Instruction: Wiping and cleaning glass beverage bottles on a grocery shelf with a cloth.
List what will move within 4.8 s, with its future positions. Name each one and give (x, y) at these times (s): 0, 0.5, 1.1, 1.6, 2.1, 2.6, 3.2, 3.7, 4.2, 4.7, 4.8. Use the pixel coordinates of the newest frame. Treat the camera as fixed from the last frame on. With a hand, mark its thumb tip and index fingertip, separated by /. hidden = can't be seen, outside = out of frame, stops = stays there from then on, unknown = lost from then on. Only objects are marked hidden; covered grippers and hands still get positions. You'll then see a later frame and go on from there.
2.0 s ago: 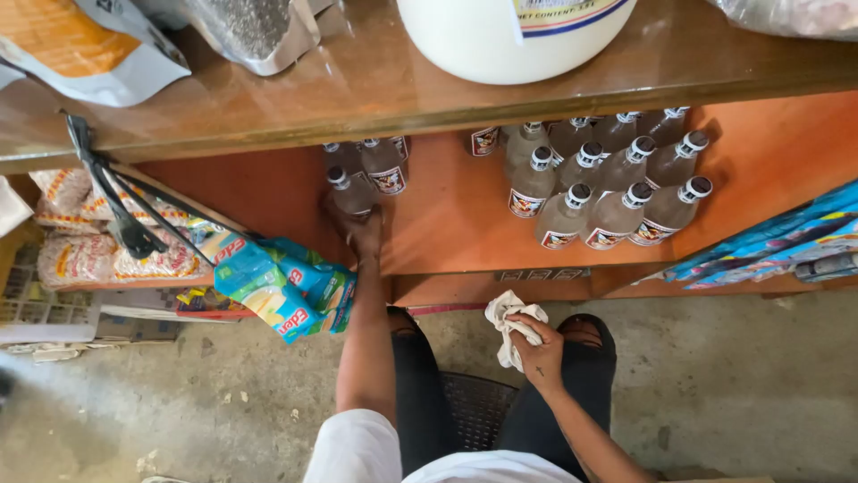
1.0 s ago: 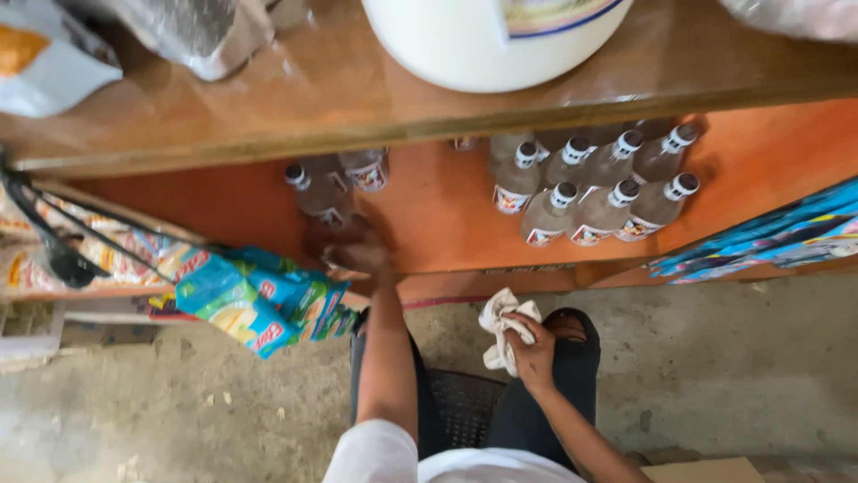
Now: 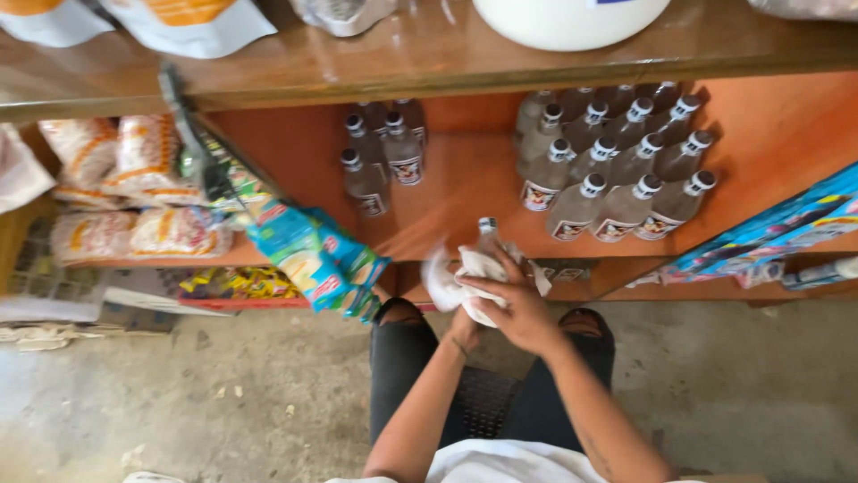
white cloth: (472, 282) (458, 321) (477, 284) (447, 332) (467, 307) (398, 345) (500, 284) (468, 315) (461, 324) (475, 328) (487, 291)
clear glass bottle: (488, 255) (465, 281) (490, 315) (469, 290) (409, 356) (427, 361) (505, 337) (481, 287) (481, 298) (499, 301) (503, 322)
left hand: (472, 278)/(493, 273) (462, 299)/(472, 293) (516, 349)/(507, 311) (446, 296)/(472, 289) (374, 344)/(429, 341) (393, 350)/(415, 328) (478, 300)/(526, 315) (456, 293)/(479, 285) (460, 307)/(478, 305) (474, 298)/(497, 296) (481, 299)/(501, 303)
right hand: (484, 305)/(473, 284) (464, 338)/(457, 311) (471, 263)/(476, 257) (456, 355)/(449, 335) (454, 309)/(440, 293) (405, 331)/(393, 313) (498, 268)/(497, 264) (467, 304)/(464, 281) (462, 311)/(462, 288) (477, 324)/(477, 307) (487, 278)/(490, 259)

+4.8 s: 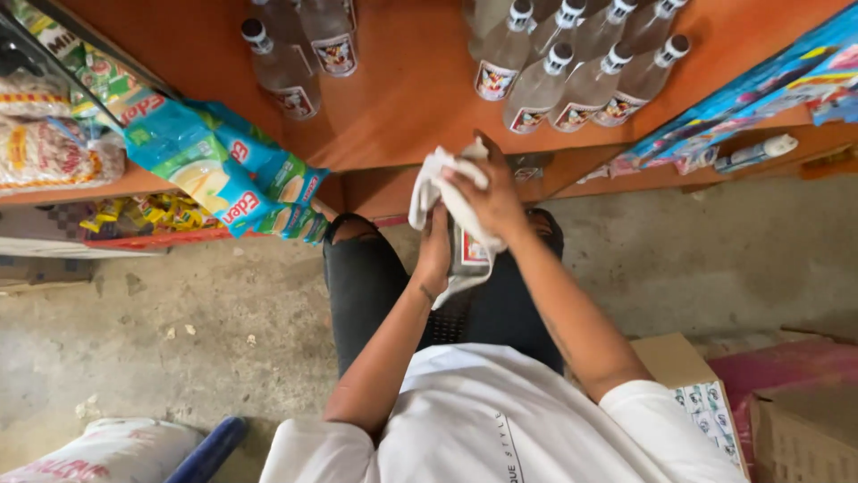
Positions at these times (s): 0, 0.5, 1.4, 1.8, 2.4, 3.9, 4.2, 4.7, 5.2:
white cloth: (450, 195) (439, 177) (457, 219) (520, 152) (472, 202) (468, 235) (496, 220) (477, 224) (463, 247)
clear glass bottle: (468, 231) (446, 219) (432, 174) (412, 197) (466, 237) (449, 212) (469, 270) (446, 236) (437, 204)
left hand: (444, 207)/(464, 211) (419, 193)/(452, 193) (430, 172)/(471, 174) (435, 206)/(424, 198) (486, 261)/(463, 212) (464, 242)/(426, 210) (483, 295)/(470, 245) (434, 216)/(462, 214) (442, 215)/(440, 204)
right hand: (450, 179)/(452, 159) (429, 163)/(427, 158) (426, 236)/(440, 215) (551, 129)/(545, 121) (479, 212)/(490, 181) (437, 231)/(470, 174) (480, 239)/(456, 192) (459, 213)/(453, 176) (432, 239)/(460, 180)

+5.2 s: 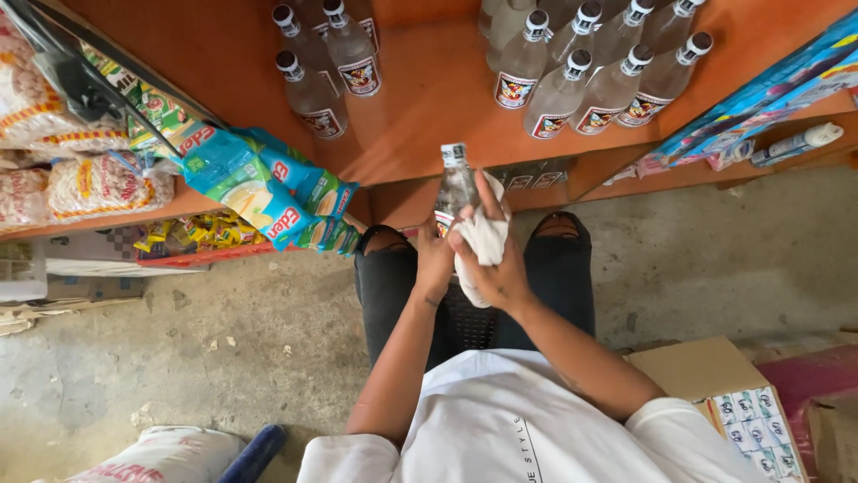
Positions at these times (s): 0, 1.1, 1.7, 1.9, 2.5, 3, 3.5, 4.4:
white cloth: (483, 244) (448, 223) (475, 237) (482, 237) (494, 249) (537, 238) (556, 166) (497, 216)
clear glass bottle: (457, 204) (396, 124) (360, 104) (370, 111) (350, 93) stops
clear glass bottle: (556, 97) (556, 97) (556, 97) (556, 97) (556, 97) (568, 90) (550, 182) (522, 265)
left hand: (462, 214)/(460, 204) (427, 129)/(379, 113) (392, 116)/(339, 96) (400, 130)/(345, 116) (437, 123)/(379, 127) (566, 125)/(530, 83) (548, 220)/(533, 171) (540, 285)/(532, 264)
right hand: (453, 237)/(478, 180) (465, 206)/(448, 196) (490, 219)/(471, 213) (497, 217)/(480, 211) (514, 230)/(491, 234) (556, 232)/(547, 224) (546, 192)/(571, 159) (515, 186)/(508, 173)

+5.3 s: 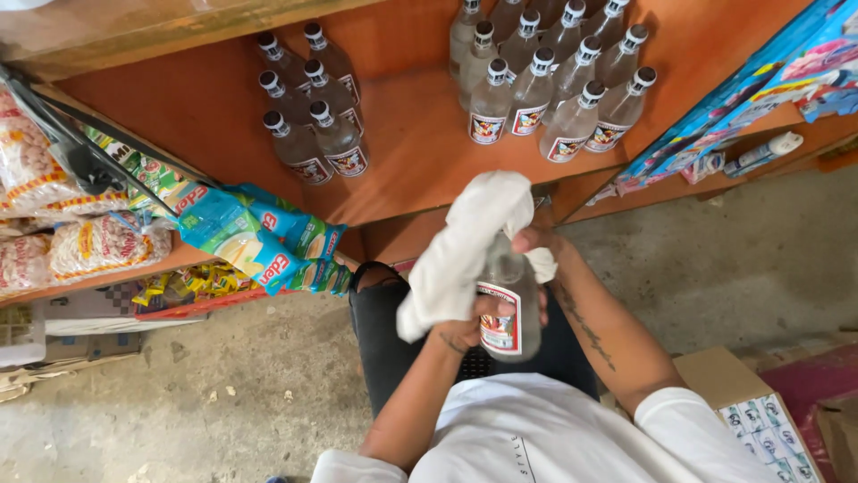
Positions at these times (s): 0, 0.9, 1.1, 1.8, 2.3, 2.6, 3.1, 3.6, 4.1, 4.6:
white cloth: (463, 248) (473, 186) (472, 250) (487, 189) (465, 241) (470, 170) (464, 253) (478, 203) (482, 222) (495, 213)
clear glass bottle: (507, 295) (476, 249) (450, 220) (488, 242) (448, 199) (450, 215) (438, 220) (440, 234) (446, 255) (477, 239)
left hand: (513, 310)/(526, 271) (448, 222)/(473, 217) (424, 207)/(470, 209) (460, 222)/(464, 214) (424, 199)/(436, 203) (433, 198)/(436, 193) (422, 213)/(453, 205) (433, 218)/(458, 210) (436, 239)/(457, 229) (452, 215)/(492, 216)
right hand: (497, 235)/(482, 204) (475, 196)/(463, 185) (466, 290)/(463, 260) (471, 199)/(471, 168) (453, 271)/(451, 242) (465, 176)/(455, 166) (459, 271)/(469, 200) (461, 226)/(481, 182) (490, 211)/(474, 185) (458, 232)/(467, 172)

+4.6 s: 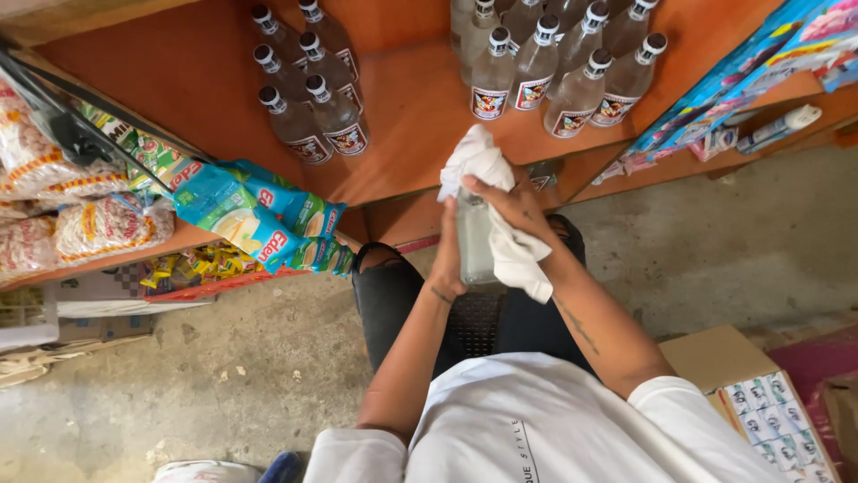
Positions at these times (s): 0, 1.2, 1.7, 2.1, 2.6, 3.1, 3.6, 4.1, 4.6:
white cloth: (493, 201) (464, 237) (484, 186) (479, 187) (482, 209) (479, 230) (474, 188) (478, 220) (492, 190)
clear glass bottle: (476, 228) (450, 215) (480, 230) (474, 227) (465, 224) (409, 192) (443, 224) (495, 271) (487, 254)
left hand: (451, 203)/(492, 204) (427, 219)/(463, 212) (445, 211)/(491, 215) (445, 207)/(477, 214) (446, 211)/(465, 208) (400, 183)/(404, 183) (449, 227)/(439, 209) (504, 287)/(515, 239) (511, 283)/(475, 217)
right hand: (456, 221)/(465, 160) (456, 253)/(462, 190) (468, 185)/(476, 153) (468, 197)/(467, 175) (475, 208)/(463, 184) (477, 220)/(464, 203) (466, 227)/(472, 189) (491, 229)/(483, 198) (508, 185)/(490, 171)

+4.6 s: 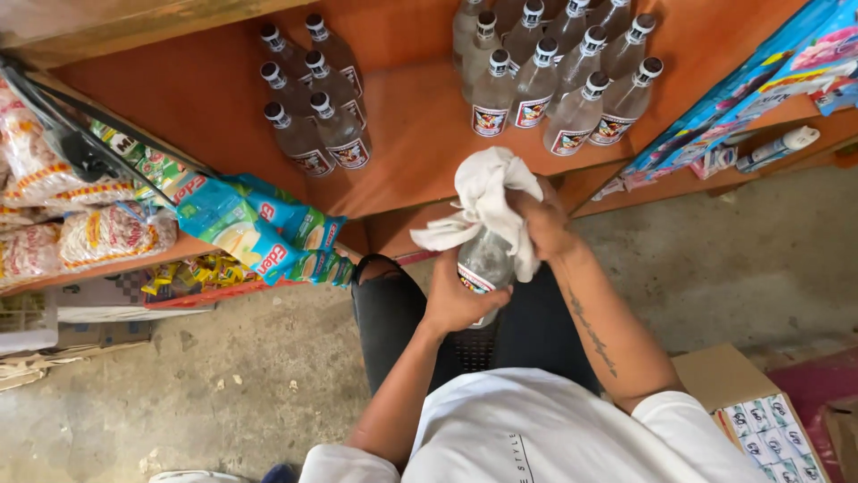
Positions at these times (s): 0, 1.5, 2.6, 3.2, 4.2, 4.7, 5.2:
white cloth: (491, 199) (513, 243) hidden (435, 141) (459, 208) (459, 172) (541, 182)
clear glass bottle: (485, 262) (394, 61) hidden hidden (396, 64) (378, 58) (378, 58)
clear glass bottle: (492, 94) (492, 94) (492, 94) (492, 94) (492, 94) (487, 76) (481, 124)
left hand: (508, 292)/(474, 224) (420, 46)/(371, 25) (313, 94)/(272, 77) (301, 118)/(269, 101) (409, 53)/(393, 31) (505, 101)/(471, 48) (498, 139)/(466, 105)
right hand: (507, 194)/(489, 180) (512, 243)/(511, 232) (403, 84)/(405, 62) (428, 135)/(415, 119) (470, 207)/(455, 178) (443, 201)/(440, 180) (531, 205)/(536, 189)

